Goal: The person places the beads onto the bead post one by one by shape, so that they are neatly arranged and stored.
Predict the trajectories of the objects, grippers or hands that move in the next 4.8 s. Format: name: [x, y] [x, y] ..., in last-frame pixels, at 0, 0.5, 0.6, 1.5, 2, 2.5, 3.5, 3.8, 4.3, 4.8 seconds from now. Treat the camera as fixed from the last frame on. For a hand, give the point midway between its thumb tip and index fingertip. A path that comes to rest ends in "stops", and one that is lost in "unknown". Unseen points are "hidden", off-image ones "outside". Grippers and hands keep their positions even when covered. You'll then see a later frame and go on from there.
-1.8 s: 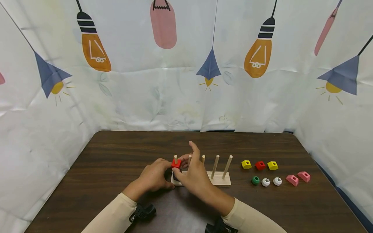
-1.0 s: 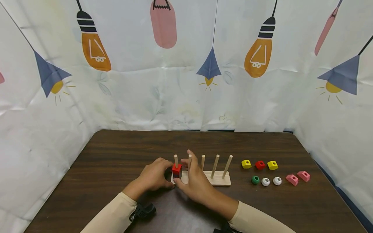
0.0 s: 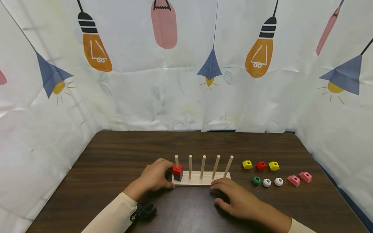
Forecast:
green round bead: [256, 181] [255, 180] [255, 180] [253, 179] [247, 170] [243, 158] [226, 150] [218, 151] [206, 152] [198, 152]
right hand: [208, 197] [236, 186] [241, 183] [249, 182] [244, 174] [238, 163] [222, 153] [214, 154] [201, 155] [192, 155]

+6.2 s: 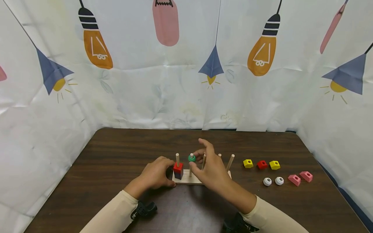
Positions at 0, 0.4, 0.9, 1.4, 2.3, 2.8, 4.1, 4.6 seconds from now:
green round bead: [192, 159] [191, 165] [191, 171] stops
white round bead: [267, 182] [267, 182] [267, 182] [267, 182] [267, 182] [267, 182] [266, 183] [258, 183]
right hand: [189, 153] [191, 157] [189, 163] [189, 165] [195, 178] [212, 188] [258, 183] [254, 186]

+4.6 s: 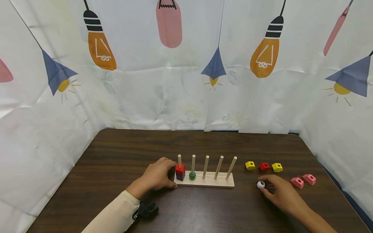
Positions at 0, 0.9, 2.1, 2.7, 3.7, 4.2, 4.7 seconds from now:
white round bead: [261, 185] [247, 175] [242, 155] [231, 154] [213, 154] [204, 154] [197, 153]
right hand: [256, 188] [244, 180] [238, 159] [227, 156] [207, 157] [198, 156] [190, 155]

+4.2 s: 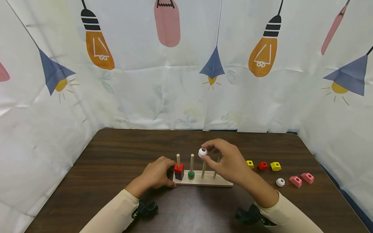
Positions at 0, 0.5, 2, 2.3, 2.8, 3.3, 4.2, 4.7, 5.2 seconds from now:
white round bead: [203, 153] [195, 152] [191, 169] stops
right hand: [197, 156] [188, 154] [191, 161] [190, 163] [193, 176] [205, 188] [241, 186] [269, 180] [275, 184]

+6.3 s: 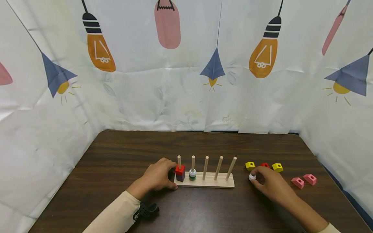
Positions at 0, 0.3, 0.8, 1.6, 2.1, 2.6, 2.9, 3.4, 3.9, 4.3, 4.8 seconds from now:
white round bead: [252, 177] [248, 171] [245, 162] [235, 154] [226, 155] [218, 155] [212, 155] [204, 155] [196, 154] [193, 156] [193, 162]
right hand: [248, 181] [245, 176] [241, 166] [231, 157] [221, 158] [212, 158] [207, 158] [198, 158] [190, 158] stops

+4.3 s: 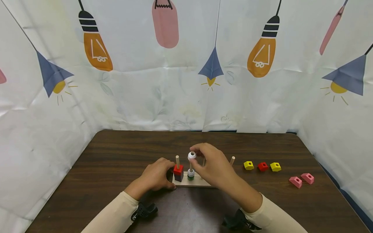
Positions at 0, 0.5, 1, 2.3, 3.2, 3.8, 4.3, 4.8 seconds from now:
white round bead: [192, 156] [191, 162] [191, 168] stops
yellow angular bead: [248, 166] [248, 166] [248, 166] [248, 166] [248, 166] [247, 168] [242, 166] [239, 160]
right hand: [185, 157] [185, 158] [191, 159] [211, 191] [245, 171] [244, 169] [239, 168] [237, 162]

